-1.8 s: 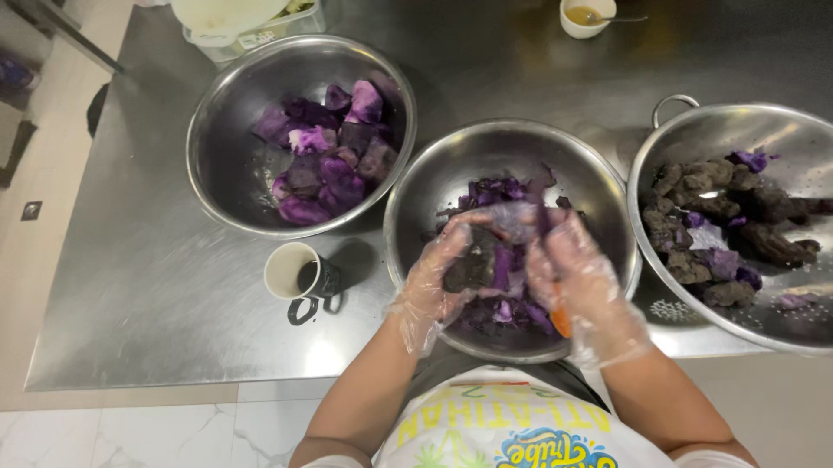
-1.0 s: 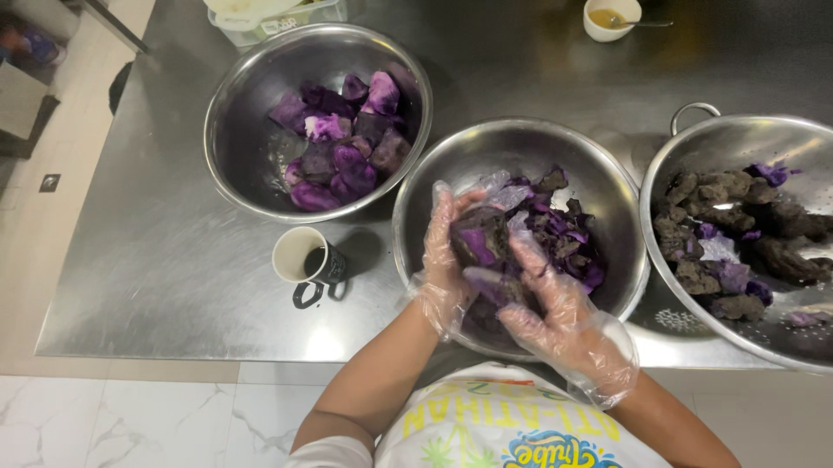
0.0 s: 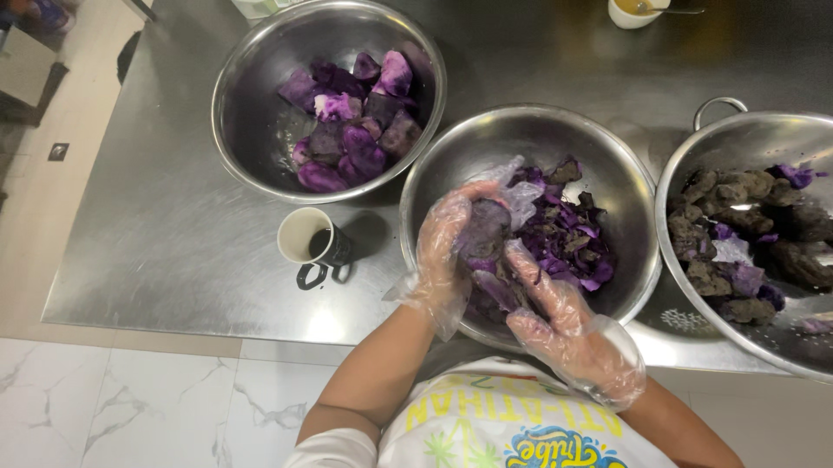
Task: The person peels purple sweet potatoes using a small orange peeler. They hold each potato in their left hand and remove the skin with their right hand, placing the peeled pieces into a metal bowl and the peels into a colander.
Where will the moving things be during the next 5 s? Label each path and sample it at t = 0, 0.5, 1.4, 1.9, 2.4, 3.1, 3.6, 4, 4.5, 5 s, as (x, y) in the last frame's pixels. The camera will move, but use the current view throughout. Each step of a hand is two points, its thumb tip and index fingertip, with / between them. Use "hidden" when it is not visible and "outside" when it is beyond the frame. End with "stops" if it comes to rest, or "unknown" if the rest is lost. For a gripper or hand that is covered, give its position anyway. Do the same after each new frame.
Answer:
purple sweet potato chunk: (484, 235) (479, 238) (498, 229) (498, 229) (503, 233) (496, 239) (495, 236) (495, 228) (475, 225) (505, 229)
small orange-handled knife: (515, 306) (521, 287) (532, 288) (549, 289) (559, 293) (529, 294) (527, 287) (535, 269) (553, 268) (543, 306)
left hand: (459, 212)/(487, 190) (456, 231)/(469, 191) (473, 199)/(507, 179) (472, 199)/(509, 188) (475, 205)/(511, 184) (473, 205)/(514, 193) (475, 202)/(505, 195) (461, 204)/(491, 187) (443, 188)/(476, 178) (475, 182)/(499, 182)
right hand: (513, 319)/(513, 260) (518, 308)/(509, 261) (512, 293)/(519, 240) (549, 257)/(521, 250) (584, 256)/(563, 309) (523, 310)/(519, 275) (518, 307)/(520, 257) (524, 277)/(521, 256) (569, 263)/(548, 248) (531, 324)/(541, 249)

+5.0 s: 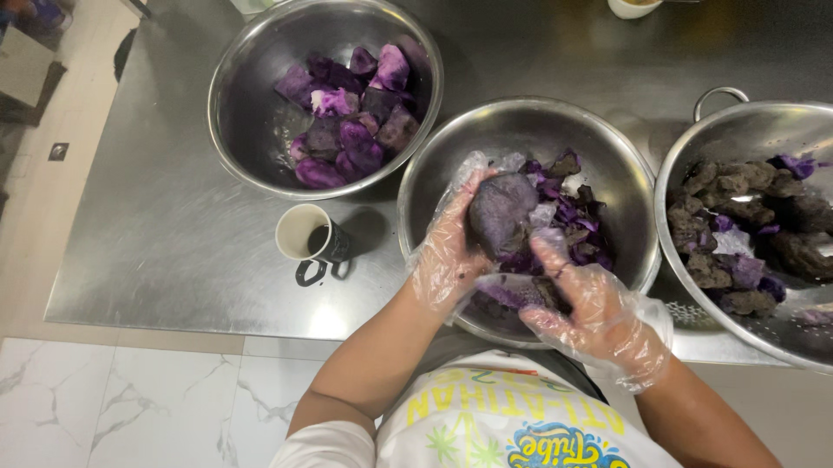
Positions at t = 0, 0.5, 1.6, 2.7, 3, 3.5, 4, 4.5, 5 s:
purple sweet potato chunk: (502, 217) (514, 225) (502, 229) (506, 236) (515, 241) (509, 257) (508, 251) (505, 259) (499, 264)
small orange-handled knife: (540, 295) (535, 289) (556, 277) (537, 268) (531, 267) (546, 256) (534, 290) (535, 280) (531, 268)
left hand: (472, 169)/(497, 169) (498, 178)/(527, 171) (471, 192)/(480, 176) (479, 196)/(491, 186) (484, 202)/(499, 192) (501, 210)/(510, 206) (492, 203)/(506, 209) (497, 216)/(510, 222) (492, 213)/(503, 205)
right hand: (528, 313)/(539, 237) (522, 305)/(523, 254) (548, 238)/(542, 221) (514, 276)/(530, 212) (514, 268)/(535, 202) (541, 256)/(536, 220) (519, 310)/(536, 215) (516, 301)/(524, 233) (520, 281)/(526, 234)

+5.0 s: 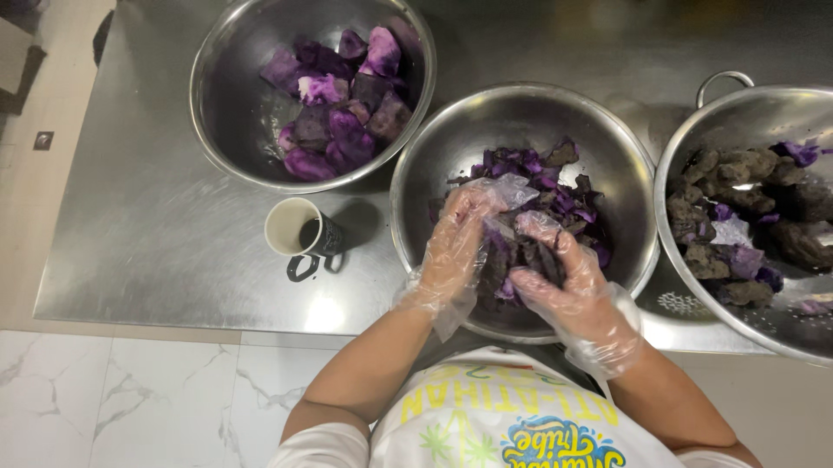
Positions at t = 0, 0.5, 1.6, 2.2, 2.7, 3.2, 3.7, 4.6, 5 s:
purple sweet potato chunk: (495, 260) (502, 248) (480, 232) (511, 234) (496, 206) (496, 208) (501, 230) (496, 225) (491, 235)
small orange-handled knife: (527, 264) (534, 256) (576, 249) (579, 234) (574, 244) (542, 267) (555, 253) (535, 283) (537, 272)
left hand: (488, 208)/(499, 200) (482, 223)/(491, 209) (470, 209)/(459, 168) (470, 184)/(521, 190) (449, 191)/(470, 166) (462, 205)/(467, 170) (480, 224)/(481, 192) (469, 224)/(467, 193) (482, 243)/(475, 202)
right hand: (516, 278)/(522, 230) (522, 266)/(529, 223) (559, 256)/(564, 209) (554, 234)/(561, 192) (562, 234)/(568, 187) (521, 281)/(531, 208) (539, 263)/(546, 217) (508, 297)/(535, 207) (520, 277)/(534, 209)

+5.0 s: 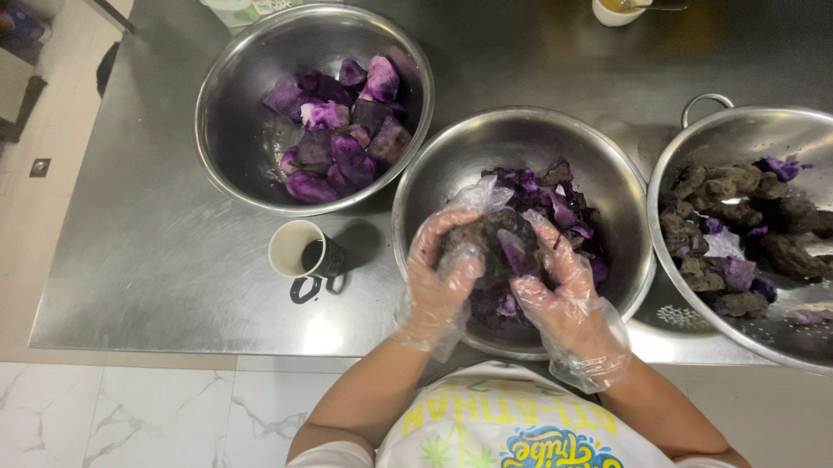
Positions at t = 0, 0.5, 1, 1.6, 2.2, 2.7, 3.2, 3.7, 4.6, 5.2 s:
purple sweet potato chunk: (484, 247) (508, 254) (480, 235) (480, 229) (561, 239) (514, 233) (497, 239) (489, 240) (500, 253) (480, 237)
small orange-handled knife: (531, 282) (570, 268) (550, 275) (543, 285) (576, 258) (559, 267) (539, 277) (519, 297) (515, 285) (529, 280)
left hand: (476, 255)/(468, 216) (467, 241)/(492, 222) (423, 202)/(463, 197) (435, 193)/(461, 195) (504, 226)/(514, 184) (477, 212)/(493, 191) (442, 216)/(460, 180) (435, 192)/(472, 188) (468, 220)/(476, 206) (437, 199)/(454, 174)
right hand: (515, 288)/(525, 222) (572, 232)/(551, 210) (547, 277)/(535, 228) (537, 270)/(522, 224) (534, 273)/(550, 242) (566, 258)/(549, 211) (547, 258)/(539, 227) (504, 322)/(532, 221) (502, 290)/(518, 227) (517, 297)/(529, 223)

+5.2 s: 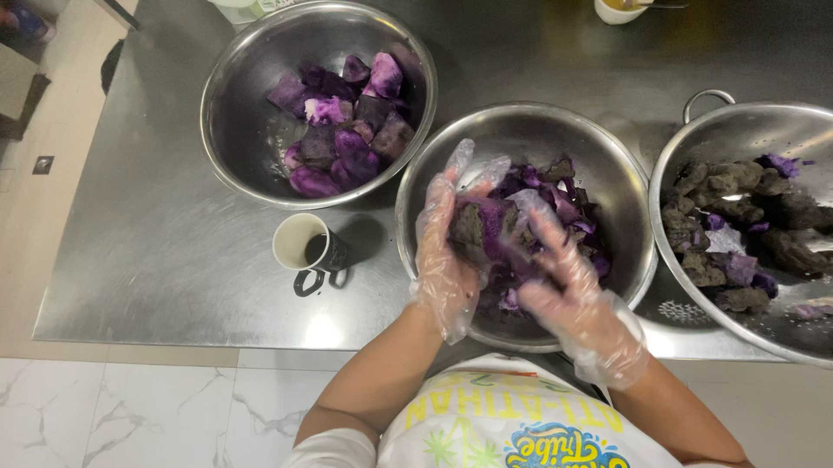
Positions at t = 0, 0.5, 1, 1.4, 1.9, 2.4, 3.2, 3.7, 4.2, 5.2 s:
purple sweet potato chunk: (485, 231) (484, 233) (492, 243) (503, 245) (510, 242) (484, 230) (499, 226) (510, 245) (493, 219) (494, 226)
small orange-handled knife: (534, 276) (518, 296) (514, 289) (528, 276) (559, 267) (515, 288) (524, 286) (563, 253) (528, 285) (518, 280)
left hand: (443, 192)/(461, 167) (450, 196)/(469, 189) (459, 207)/(471, 197) (472, 220)/(477, 200) (474, 195)/(496, 180) (455, 191)/(492, 198) (476, 187)/(512, 186) (478, 199)/(509, 201) (466, 179)/(500, 183) (470, 190)/(492, 189)
right hand: (522, 292)/(535, 218) (496, 312)/(513, 228) (494, 298)/(520, 235) (510, 280)/(530, 228) (565, 246)/(549, 221) (496, 301)/(521, 223) (505, 296)/(527, 217) (541, 241)/(550, 200) (511, 297)/(527, 208) (500, 285)/(519, 219)

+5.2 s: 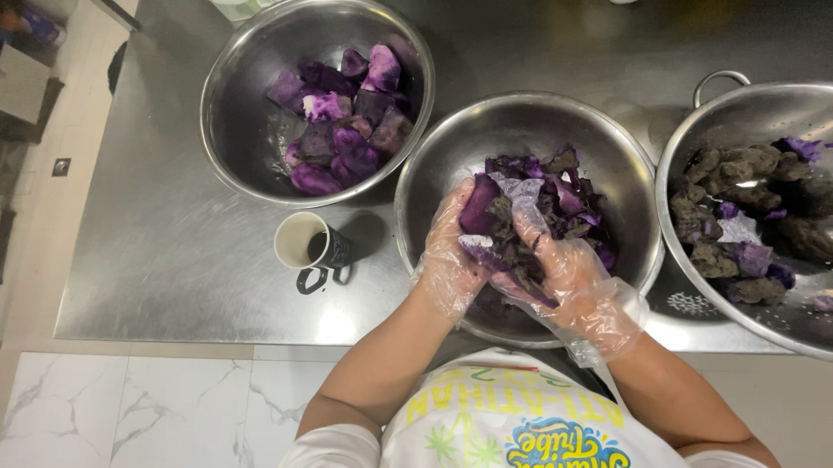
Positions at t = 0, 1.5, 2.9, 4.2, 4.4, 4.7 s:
purple sweet potato chunk: (489, 218) (489, 228) (483, 216) (450, 226) (442, 231) (431, 232)
small orange-handled knife: (513, 273) (513, 271) (509, 269) (562, 265) (536, 258) (569, 254)
left hand: (463, 182)/(486, 181) (450, 188)/(475, 185) (441, 203)/(456, 183) (418, 189)/(445, 188) (410, 187)/(438, 178) (393, 186)/(428, 192)
right hand: (496, 278)/(511, 211) (498, 278)/(505, 223) (490, 274)/(514, 193) (552, 230)/(546, 248) (533, 261)/(541, 201) (553, 210)/(526, 206)

